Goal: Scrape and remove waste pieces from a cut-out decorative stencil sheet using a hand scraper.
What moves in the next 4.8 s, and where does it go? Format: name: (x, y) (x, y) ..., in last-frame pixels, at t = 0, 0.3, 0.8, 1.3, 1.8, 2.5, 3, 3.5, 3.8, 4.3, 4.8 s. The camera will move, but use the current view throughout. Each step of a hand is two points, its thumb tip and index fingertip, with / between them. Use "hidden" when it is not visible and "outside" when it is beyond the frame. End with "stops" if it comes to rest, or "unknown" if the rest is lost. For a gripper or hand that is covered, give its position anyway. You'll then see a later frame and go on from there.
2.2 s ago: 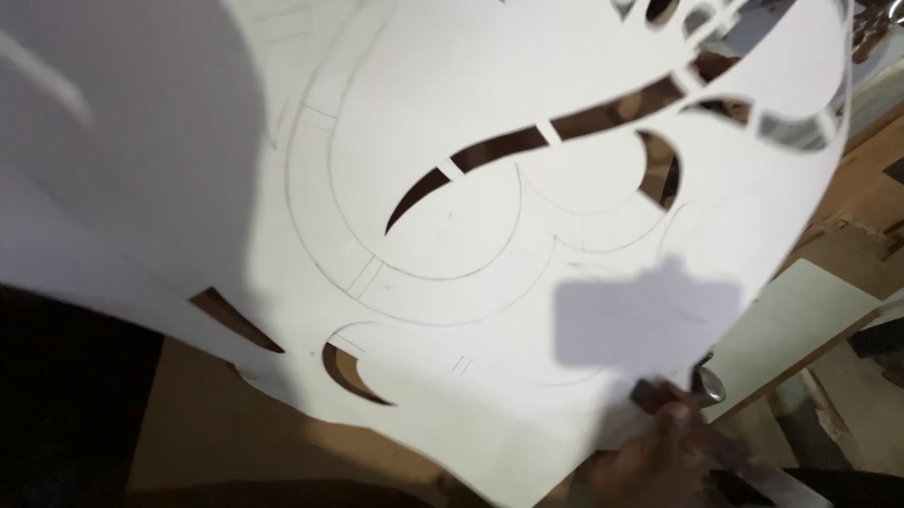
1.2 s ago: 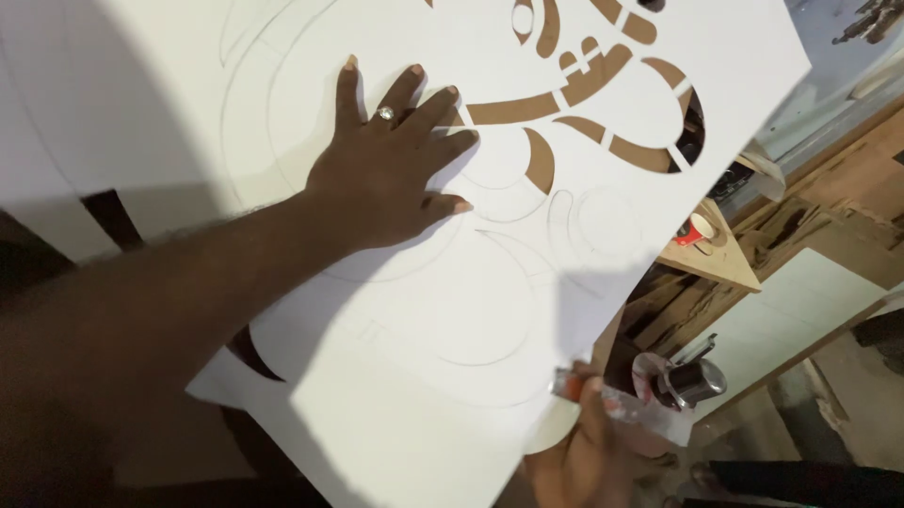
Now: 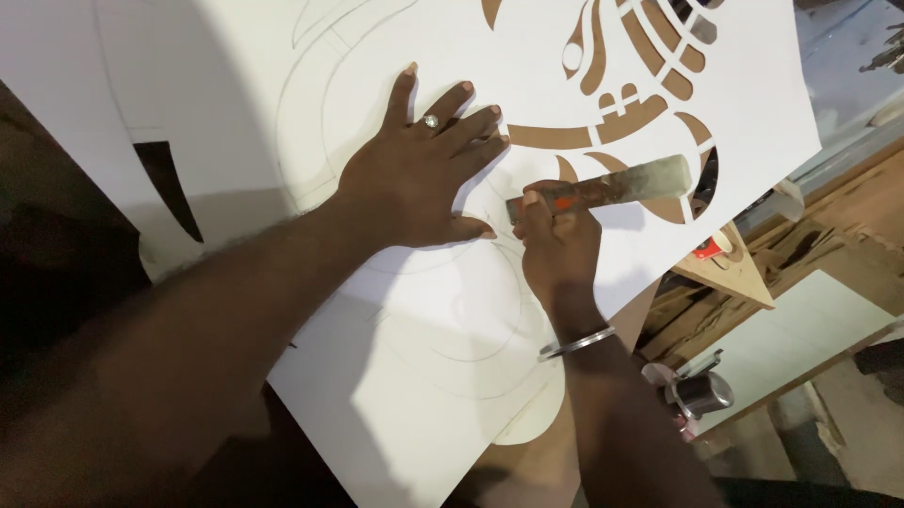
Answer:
flat metal scraper with orange mark: (600, 190) (598, 191) (600, 192) (595, 178) (591, 180) (585, 190) (580, 193) (609, 191) (606, 193) (605, 174) (596, 190)
right hand: (532, 196)/(527, 197) (531, 195)/(525, 197) (531, 195)/(522, 196) (528, 190)/(518, 201) (526, 196)/(515, 213) (520, 208)/(510, 221) (517, 213)/(509, 235) (542, 198)/(530, 208) (538, 199)/(528, 204) (537, 192)/(528, 205) (530, 211)/(521, 225)

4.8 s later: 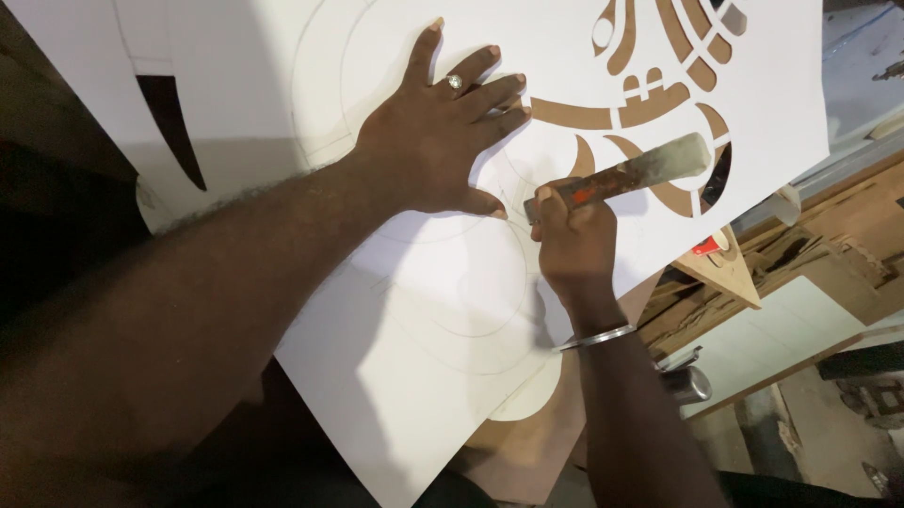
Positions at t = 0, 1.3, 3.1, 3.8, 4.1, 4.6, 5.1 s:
white cut-out stencil sheet: (429, 124) (433, 119) (514, 149) (490, 145) stops
flat metal scraper with orange mark: (619, 179) (798, 257) hidden (587, 208) (584, 208) (576, 190) (569, 208)
left hand: (491, 218)/(515, 109) (496, 210)/(519, 109) (514, 171)/(533, 99) (503, 169)/(518, 107) (500, 166)/(515, 106) stops
right hand: (547, 195)/(535, 209) (748, 212)/(744, 212) unknown

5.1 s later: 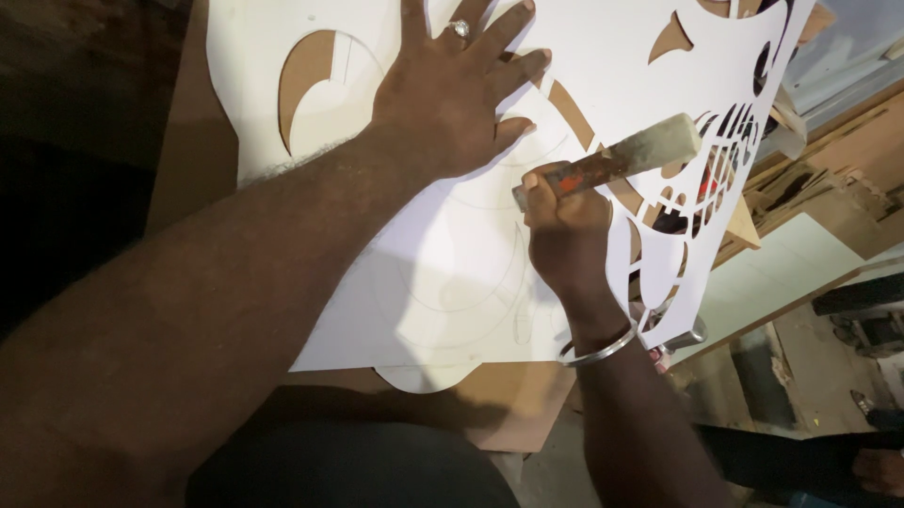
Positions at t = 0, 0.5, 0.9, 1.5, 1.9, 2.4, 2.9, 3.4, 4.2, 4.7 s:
flat metal scraper with orange mark: (607, 165) (602, 175) (601, 180) (608, 157) (605, 148) (597, 159) (587, 172) (633, 210) (675, 141) (674, 140)
left hand: (526, 123)/(537, 52) (527, 123)/(537, 50) (526, 123)/(537, 52) (524, 120)/(534, 48) (522, 119)/(533, 49) (524, 118)/(534, 48) (521, 118)/(531, 48) (522, 131)/(533, 48) (518, 171)/(532, 52) (520, 171)/(532, 52)
right hand: (535, 179)/(525, 192) (534, 193)/(524, 203) (532, 201)/(526, 207) (531, 159)/(520, 166) (529, 154)/(516, 164) (518, 176)/(513, 192) (516, 196)/(509, 209) (564, 202)/(547, 219) (601, 131)/(575, 151) (602, 129)/(575, 146)

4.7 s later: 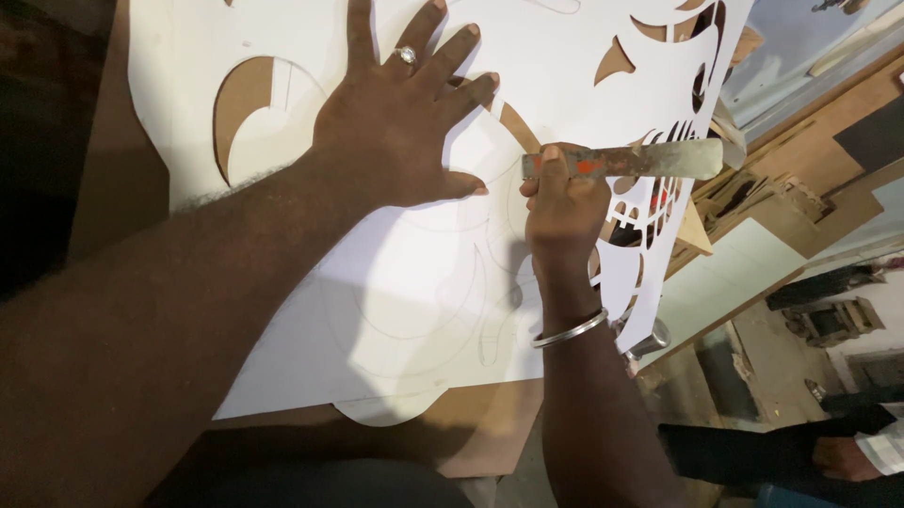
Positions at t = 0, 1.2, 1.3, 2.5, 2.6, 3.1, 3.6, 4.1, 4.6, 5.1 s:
flat metal scraper with orange mark: (621, 162) (619, 153) (619, 153) (604, 169) (603, 169) (597, 174) (594, 179) (588, 209) (575, 211) (577, 192)
right hand: (555, 150)/(530, 166) (541, 155)/(521, 192) (541, 157)/(522, 195) (531, 182)/(517, 196) (532, 184)/(518, 196) (528, 193)/(515, 205) (526, 201)/(520, 217) (519, 209)/(510, 227) (506, 206)/(494, 213) (504, 205)/(493, 223)

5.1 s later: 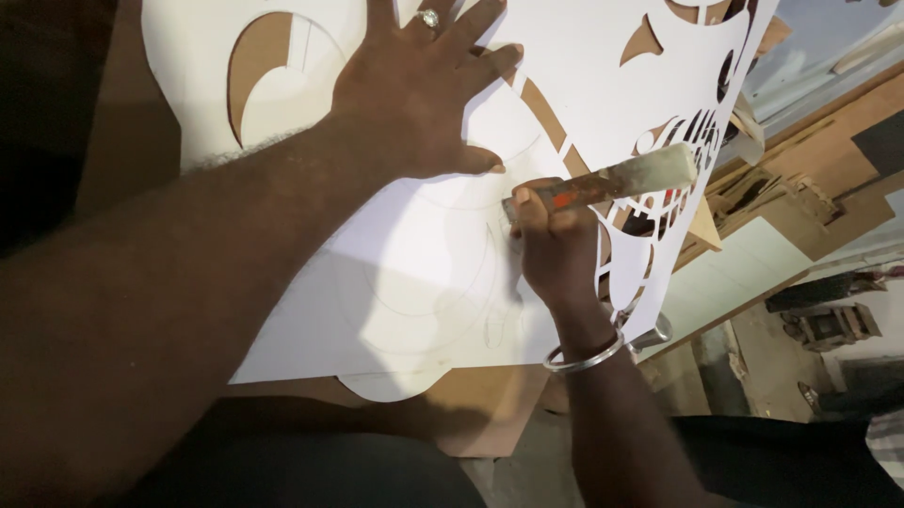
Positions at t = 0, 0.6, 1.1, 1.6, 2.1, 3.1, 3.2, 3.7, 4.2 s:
white cut-out stencil sheet: (480, 102) (482, 104) (482, 105) (481, 115) (513, 113) (355, 53) (350, 51) (355, 58) (359, 64)
flat metal scraper with orange mark: (600, 185) (590, 192) (589, 207) (669, 385) (760, 415) (865, 209) (738, 205) (583, 137) (580, 133)
left hand: (487, 167)/(506, 45) (487, 168)/(508, 49) (489, 168)/(509, 50) (493, 172)/(518, 52) (490, 157)/(514, 54) (404, 171)/(397, 130) (415, 164)/(418, 123) (419, 170)/(446, 124) (421, 177)/(448, 125)
right hand: (525, 195)/(511, 212) (521, 208)/(512, 220) (528, 217)/(517, 217) (628, 338)/(619, 330) (703, 361)/(705, 364) (802, 145)/(813, 140) (666, 163)/(658, 156) (502, 130)/(494, 141) (503, 126)/(493, 132)

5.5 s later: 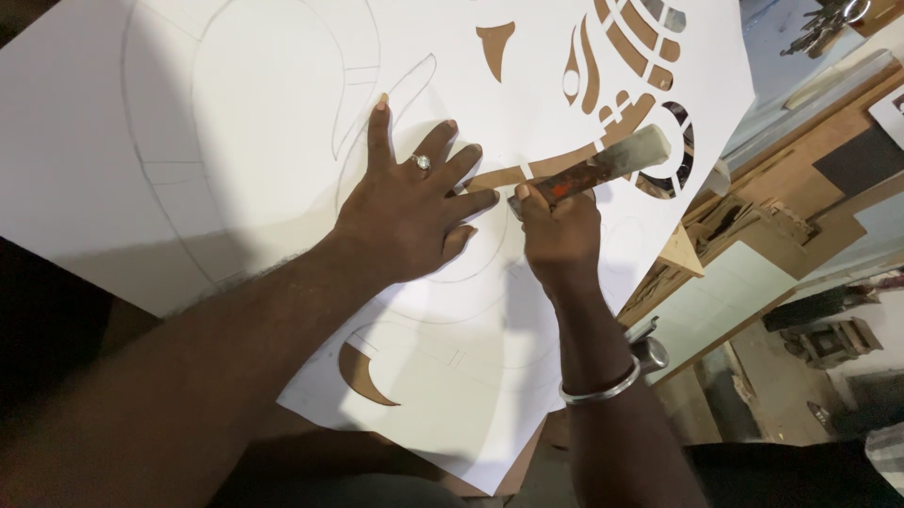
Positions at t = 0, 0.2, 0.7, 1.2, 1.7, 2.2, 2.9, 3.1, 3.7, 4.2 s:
flat metal scraper with orange mark: (590, 172) (589, 174) (585, 181) (586, 188) (585, 197) (584, 212) (578, 224) (578, 231) (627, 257) (607, 255)
left hand: (469, 234)/(486, 195) (468, 233)/(486, 194) (465, 235)/(481, 195) (466, 232)/(482, 191) (465, 231)/(481, 191) (465, 232)/(480, 191) (465, 232)/(479, 192) (465, 232)/(479, 191) (475, 238)/(492, 200) (485, 254)/(502, 206)
right hand: (525, 190)/(519, 201) (524, 193)/(518, 206) (521, 201)/(515, 220) (521, 207)/(521, 223) (519, 214)/(513, 220) (519, 223)/(506, 232) (516, 237)/(507, 262) (507, 247)/(509, 271) (563, 246)/(551, 255) (545, 251)/(536, 251)

